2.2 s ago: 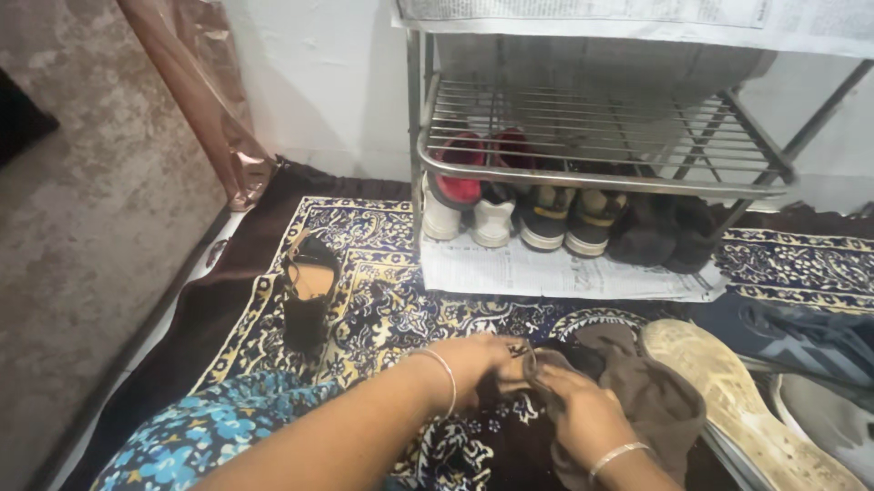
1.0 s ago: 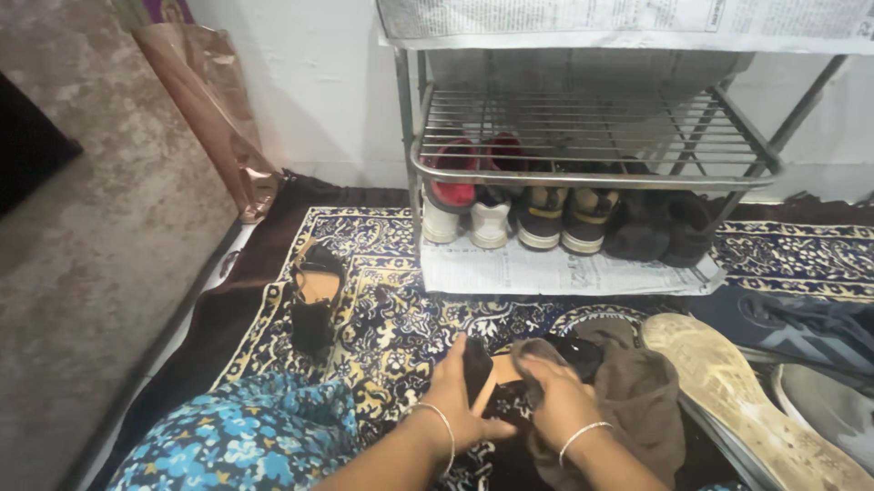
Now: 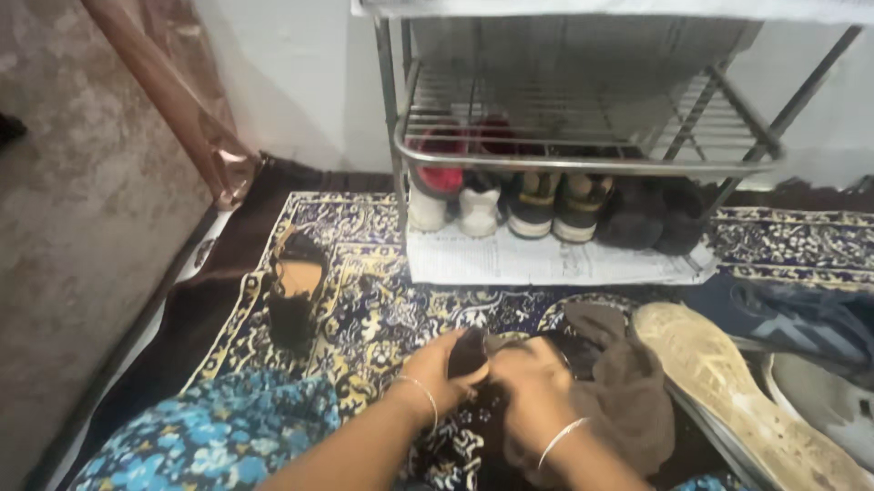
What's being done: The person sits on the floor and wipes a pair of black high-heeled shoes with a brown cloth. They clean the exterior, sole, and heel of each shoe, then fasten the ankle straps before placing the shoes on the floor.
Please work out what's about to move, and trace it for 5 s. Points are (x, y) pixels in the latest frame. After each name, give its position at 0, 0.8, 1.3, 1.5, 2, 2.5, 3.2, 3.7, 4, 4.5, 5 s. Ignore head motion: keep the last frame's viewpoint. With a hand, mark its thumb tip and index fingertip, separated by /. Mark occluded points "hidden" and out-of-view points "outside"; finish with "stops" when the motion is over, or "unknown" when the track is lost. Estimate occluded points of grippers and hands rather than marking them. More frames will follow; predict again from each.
black high-heeled shoe with tan insole: (481, 360) (495, 368) (485, 369) (485, 370) (504, 373) (489, 371) (507, 367) (489, 364) (486, 358) (490, 367) (495, 368)
brown cloth: (621, 393) (611, 406) (610, 413) (607, 411) (583, 428) (610, 409) (584, 402) (620, 392) (620, 380) (625, 393) (633, 395)
left hand: (483, 392)/(473, 345) (475, 403)/(477, 352) (479, 405)/(475, 347) (477, 409)/(473, 346) (476, 419)/(477, 360) (479, 416)/(476, 352) (472, 398)/(461, 340) (451, 392)/(437, 339) (453, 391)/(438, 337) (447, 394)/(427, 346) (450, 402)/(428, 342)
right hand: (511, 398)/(482, 358) (516, 365)/(507, 349) (499, 367)/(502, 357) (487, 378)/(481, 364) (561, 395)/(550, 390) (533, 380)/(520, 364) (614, 361)/(602, 334) (595, 435)/(553, 416) (572, 390)/(548, 360) (604, 431)/(598, 411) (562, 358)/(548, 346)

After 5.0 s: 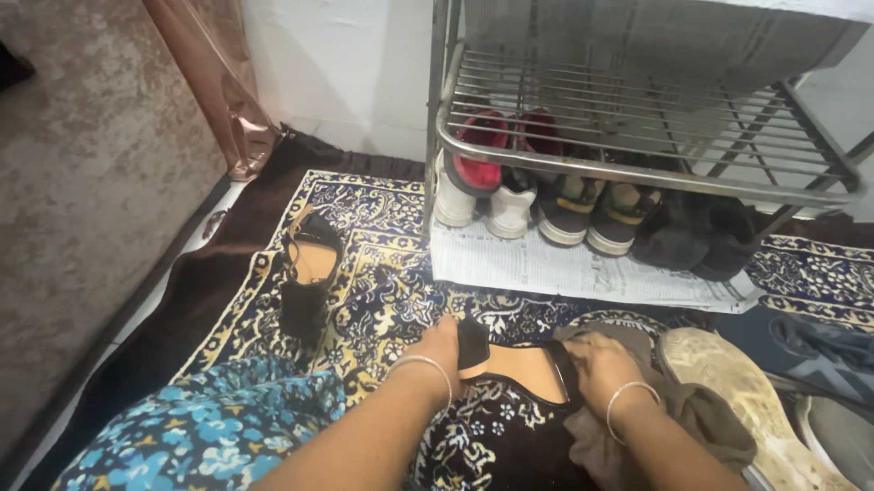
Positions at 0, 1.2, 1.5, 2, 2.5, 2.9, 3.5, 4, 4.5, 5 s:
black high-heeled shoe with tan insole: (519, 366) (543, 389) (525, 408) (598, 387) (619, 388) (624, 370) (559, 393) (550, 391) (567, 368) (584, 396)
brown cloth: (655, 406) (609, 355) (578, 351) (550, 444) (592, 445) (769, 365) (607, 324) (577, 346) (611, 368) (630, 358)
left hand: (468, 396)/(448, 330) (539, 297)/(551, 348) (518, 285)/(541, 338) (572, 316)/(573, 327) (586, 330)/(531, 372) (533, 266)/(617, 321) (539, 272)/(606, 318) (544, 305)/(573, 326) (561, 316)/(576, 330) (579, 301)/(612, 329)
right hand: (582, 359)/(567, 345) (571, 380)/(573, 347) (564, 402)/(566, 365) (600, 450)/(621, 356) (642, 446)/(653, 333) (780, 351)/(765, 330) (584, 343)/(596, 320) (564, 386)/(571, 350) (571, 392)/(598, 361) (615, 376)/(630, 339)

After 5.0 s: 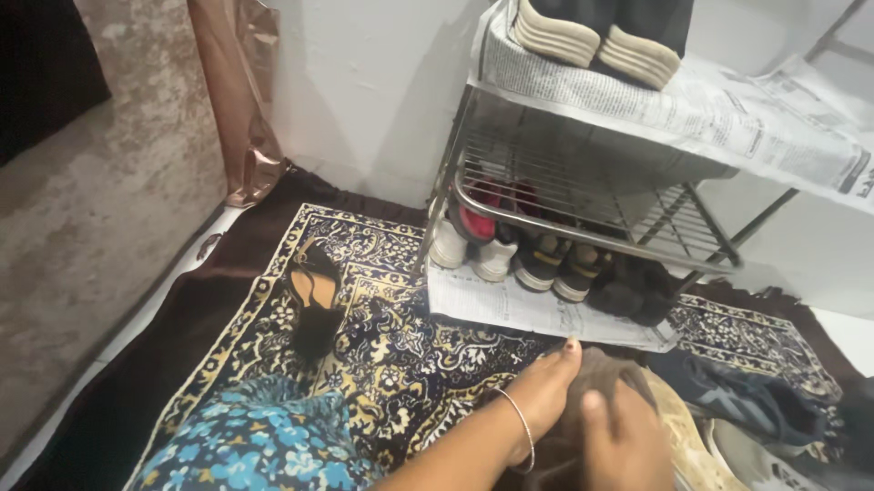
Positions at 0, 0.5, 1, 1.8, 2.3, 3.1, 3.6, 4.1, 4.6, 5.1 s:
black high-heeled shoe with tan insole: (571, 416) (567, 366) (537, 375) (524, 368) (527, 379) (565, 371) (539, 405) (505, 412) (501, 414) (554, 397)
brown cloth: (601, 387) (568, 405) (557, 410) (570, 404) (582, 413) (572, 428) (590, 445) (558, 416) (558, 422) (588, 450)
left hand: (570, 343)/(587, 366) (550, 336)/(563, 391) (531, 330)/(541, 378) (492, 314)/(515, 347) (501, 326)/(514, 367) (547, 364)/(500, 356) (497, 351)/(487, 364) (470, 357)/(464, 376) (473, 357)/(466, 379) (550, 390)/(502, 346)
right hand: (593, 400)/(599, 374) (585, 399)/(585, 391) (523, 448)/(564, 397) (548, 407)/(561, 371) (540, 429)/(580, 386) (514, 460)/(527, 395) (573, 441)/(591, 427) (513, 439)/(537, 415) (515, 443)/(520, 418) (573, 424)/(567, 419)

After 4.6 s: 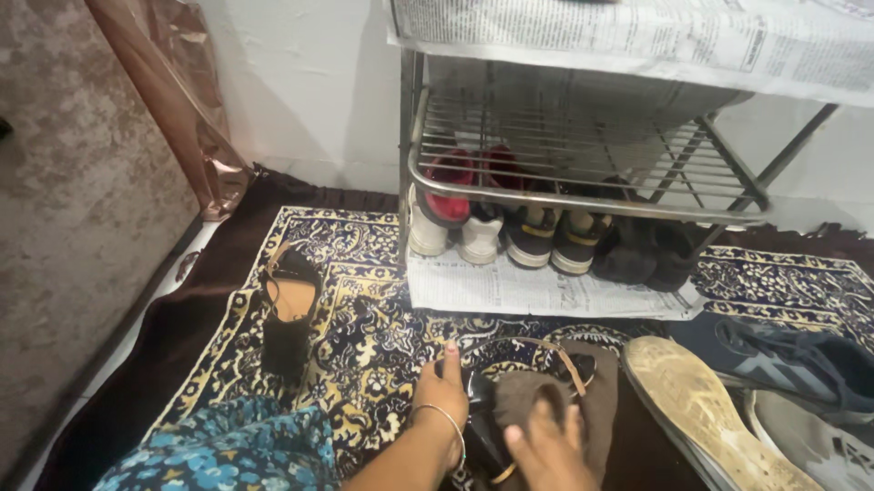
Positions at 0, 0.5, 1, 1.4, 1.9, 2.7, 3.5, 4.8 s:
black high-heeled shoe with tan insole: (489, 402) (538, 382) (547, 378) (547, 385) (547, 386) (532, 397) (544, 374) (540, 400)
brown cloth: (560, 402) (595, 431) (543, 403) (534, 404) (539, 407) (604, 403) (609, 406) (589, 396)
left hand: (449, 345)/(450, 367) (530, 376)/(477, 330) (523, 480)/(526, 480) (515, 476)/(529, 470) (511, 466)/(492, 390) (510, 434)/(494, 375) (521, 428)/(478, 352) (493, 455)/(491, 380)
right hand: (512, 430)/(520, 401) (574, 404)/(571, 398) (537, 421)/(541, 384) (521, 430)/(513, 398) (516, 439)/(512, 401) (624, 373)/(640, 366) (652, 370)/(639, 353) (562, 400)/(555, 374)

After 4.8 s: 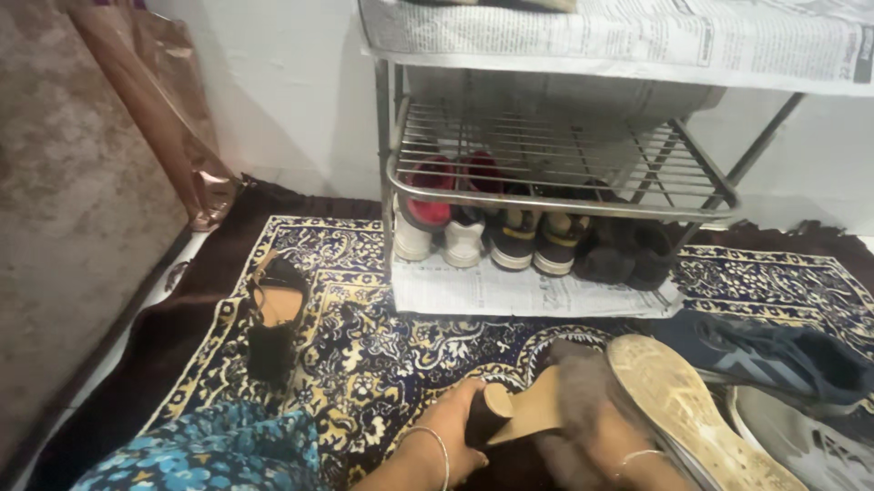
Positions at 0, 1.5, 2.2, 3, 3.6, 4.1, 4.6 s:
black high-heeled shoe with tan insole: (530, 406) (537, 408) (552, 400) (546, 397) (538, 407) (521, 418) (526, 387)
brown cloth: (582, 402) (573, 412) outside (435, 466) (463, 456) (500, 471) (509, 488)
left hand: (484, 462)/(482, 387) (492, 460)/(490, 389) (489, 455)/(485, 414) (472, 452)/(487, 403) (472, 454)/(487, 406) (481, 464)/(484, 412) (482, 360)/(496, 386)
right hand: (555, 408)/(549, 381) (583, 393)/(586, 379) (485, 407)/(487, 387) (526, 453)/(511, 437) (548, 451)/(539, 439) (570, 452)/(551, 430) (480, 483)/(500, 433)

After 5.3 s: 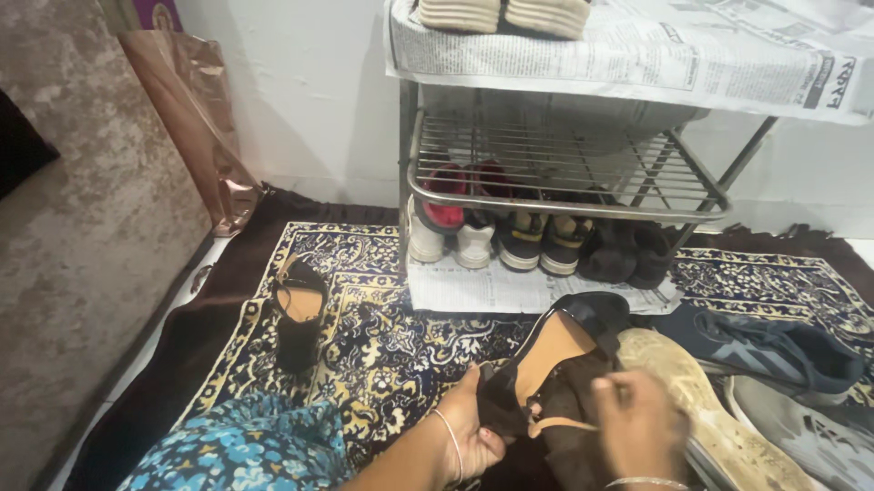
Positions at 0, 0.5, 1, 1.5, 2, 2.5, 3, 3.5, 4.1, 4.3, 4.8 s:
black high-heeled shoe with tan insole: (544, 357) (531, 389) (484, 387) (475, 377) (483, 372) (479, 370) (495, 393) (493, 391) (463, 375) (463, 380) (457, 383)
left hand: (471, 360)/(525, 392) (491, 375)/(510, 415) (477, 399)/(471, 402) (500, 383)/(473, 406) (527, 421)/(517, 388) (511, 410)/(504, 381) (505, 340)/(505, 334) (508, 353)/(508, 357) (464, 381)/(462, 386) (455, 386)/(459, 388) (454, 386)/(459, 380)
right hand: (604, 388)/(616, 389) (518, 406)/(518, 427) (619, 417)/(620, 406) (636, 384)/(618, 388) (516, 377)/(521, 354) (543, 363)/(543, 350) (541, 378)/(521, 359) (549, 367)/(536, 357) (509, 367)/(492, 368) (496, 379)/(485, 383) (474, 385)/(469, 389)

